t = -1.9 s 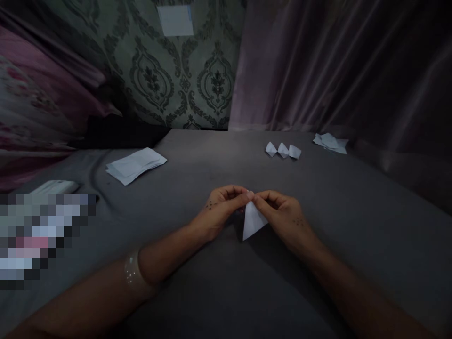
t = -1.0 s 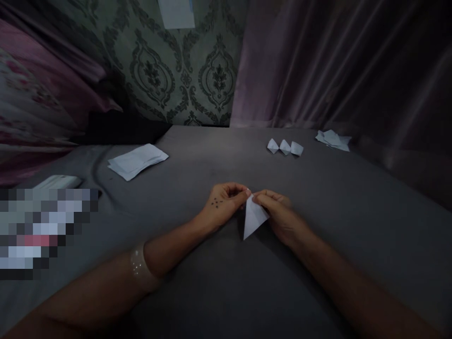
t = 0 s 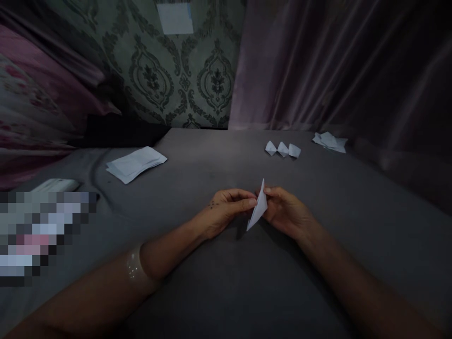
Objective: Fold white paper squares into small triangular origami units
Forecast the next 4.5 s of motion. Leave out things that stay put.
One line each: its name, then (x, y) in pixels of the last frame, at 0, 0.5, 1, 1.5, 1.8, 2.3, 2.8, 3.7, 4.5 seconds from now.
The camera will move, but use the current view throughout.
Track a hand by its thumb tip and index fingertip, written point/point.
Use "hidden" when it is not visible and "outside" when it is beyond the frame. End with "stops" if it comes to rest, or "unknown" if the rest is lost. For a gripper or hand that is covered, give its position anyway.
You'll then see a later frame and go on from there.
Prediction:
white folded origami paper: (258, 206) (251, 206) (225, 176) (221, 177) (219, 179) (221, 181) (221, 184) (227, 187) (225, 191)
left hand: (258, 202)/(257, 201) (250, 209)/(253, 209) (220, 184)/(224, 181) (221, 179)/(225, 170) (221, 179)/(218, 164) (220, 179)/(218, 167) (221, 173)/(218, 170) (224, 182)/(221, 188) (223, 183)/(217, 195)
right hand: (263, 190)/(262, 191) (250, 197)/(246, 199) (224, 184)/(226, 175) (229, 185)/(225, 176) (230, 187)/(220, 172) (233, 191)/(219, 176) (228, 177)/(225, 181) (221, 188)/(220, 191) (227, 185)/(224, 190)

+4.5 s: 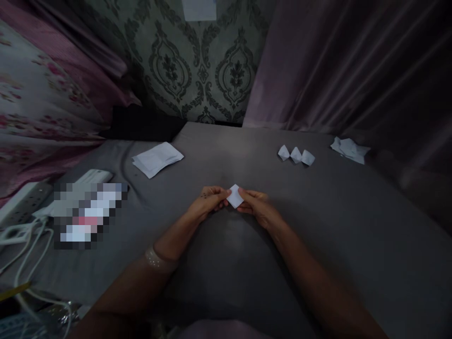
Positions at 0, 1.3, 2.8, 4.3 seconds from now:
white folded origami paper: (235, 197) (232, 201) (231, 210) (236, 210)
left hand: (234, 190)/(228, 200) (228, 208)/(233, 206) (228, 211)/(230, 214) (232, 202)/(227, 210)
right hand: (238, 191)/(235, 195) (241, 215)/(226, 206) (239, 213)/(232, 211) (242, 203)/(244, 211)

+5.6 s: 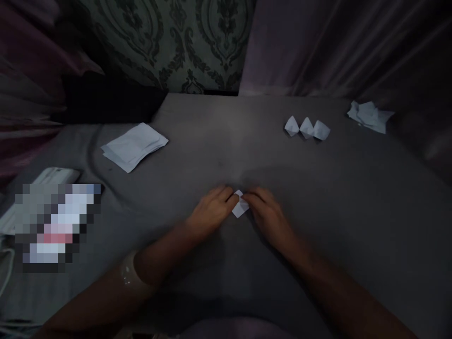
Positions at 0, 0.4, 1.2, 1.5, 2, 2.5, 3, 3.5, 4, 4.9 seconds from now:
white folded origami paper: (239, 203) (237, 203) (237, 204) (238, 205) (248, 204) (249, 201) (243, 204) (241, 202) stops
left hand: (232, 203)/(236, 201) (229, 219)/(235, 207) (227, 210)/(227, 208) (234, 202)/(230, 198) (243, 205)/(237, 197) (240, 204)/(239, 204) (237, 213)/(238, 210) (233, 206)/(233, 207) (232, 203)/(228, 206) (232, 204)/(229, 207)
right hand: (249, 202)/(240, 199) (240, 216)/(234, 197) (250, 216)/(247, 206) (253, 208)/(250, 208) (251, 205)/(247, 202) (250, 206)/(250, 198) (251, 211)/(246, 210) (250, 205)/(246, 207) (250, 200)/(251, 206) (249, 200)/(253, 208)

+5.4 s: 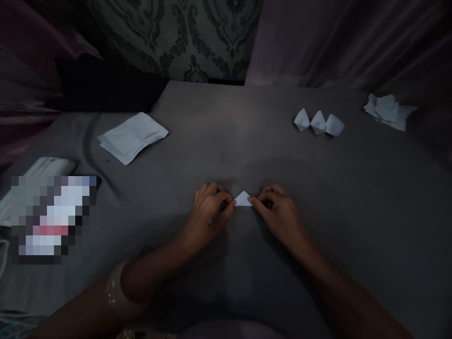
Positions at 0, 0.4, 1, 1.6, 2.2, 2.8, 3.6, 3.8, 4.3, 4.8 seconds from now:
white folded origami paper: (244, 200) (244, 199) (246, 200) (246, 201) (243, 202) (243, 198) (257, 204) (255, 192) (260, 197) (259, 199)
left hand: (234, 202)/(231, 205) (234, 200)/(230, 204) (240, 209)/(249, 203) (242, 218)/(247, 208) (229, 223)/(237, 211) (243, 206)/(236, 206) (258, 209)/(256, 201) (253, 199)/(256, 197) (264, 212)/(264, 203) (256, 202)/(258, 215)
right hand: (251, 198)/(256, 206) (252, 198)/(257, 205) (250, 198)/(258, 204) (252, 219)/(241, 207) (245, 224)/(240, 204) (249, 201)/(251, 207) (270, 200)/(261, 191) (281, 198)/(275, 191) (265, 202)/(266, 201) (267, 203)/(264, 198)

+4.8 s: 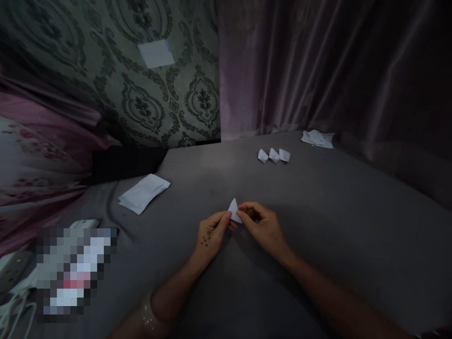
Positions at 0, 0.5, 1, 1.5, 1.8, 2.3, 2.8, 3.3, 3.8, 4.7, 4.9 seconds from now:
white folded origami paper: (234, 211) (236, 212) (239, 227) (237, 225) (234, 213) (235, 219) (231, 220) (230, 220) (228, 219) (232, 223) (232, 222)
left hand: (232, 213)/(238, 224) (233, 214)/(239, 215) (233, 219)/(235, 229) (237, 223)/(236, 228) (234, 218)/(231, 217) (234, 216)/(234, 213) (229, 210)/(227, 217) (231, 210)/(227, 219) (229, 211)/(226, 213) (234, 222)/(235, 217) (234, 222)/(235, 218)
right hand: (239, 212)/(238, 210) (238, 212)/(236, 215) (240, 224)/(238, 230) (239, 221)/(239, 227) (237, 215)/(239, 216) (236, 217)/(240, 214) (227, 218)/(229, 232) (228, 222)/(229, 237) (232, 216)/(237, 228) (235, 219)/(232, 220) (235, 220)/(233, 221)

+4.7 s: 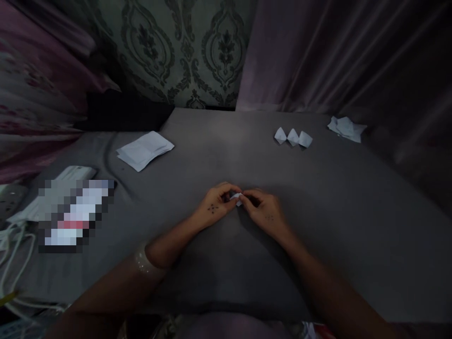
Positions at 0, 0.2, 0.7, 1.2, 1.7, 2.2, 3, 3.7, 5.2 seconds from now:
left hand: (240, 199)/(242, 194) (240, 199)/(242, 195) (241, 199)/(241, 196) (238, 199)/(240, 200) (235, 201)/(239, 198) (234, 201)/(236, 204) (237, 198)/(232, 198) (239, 196)/(235, 188) (233, 180)/(227, 194)
right hand: (242, 196)/(238, 196) (242, 197)/(239, 197) (243, 197)/(240, 199) (247, 196)/(242, 197) (250, 197)/(240, 192) (254, 204)/(244, 198) (246, 200)/(249, 203) (246, 200)/(243, 193) (236, 198)/(233, 202)

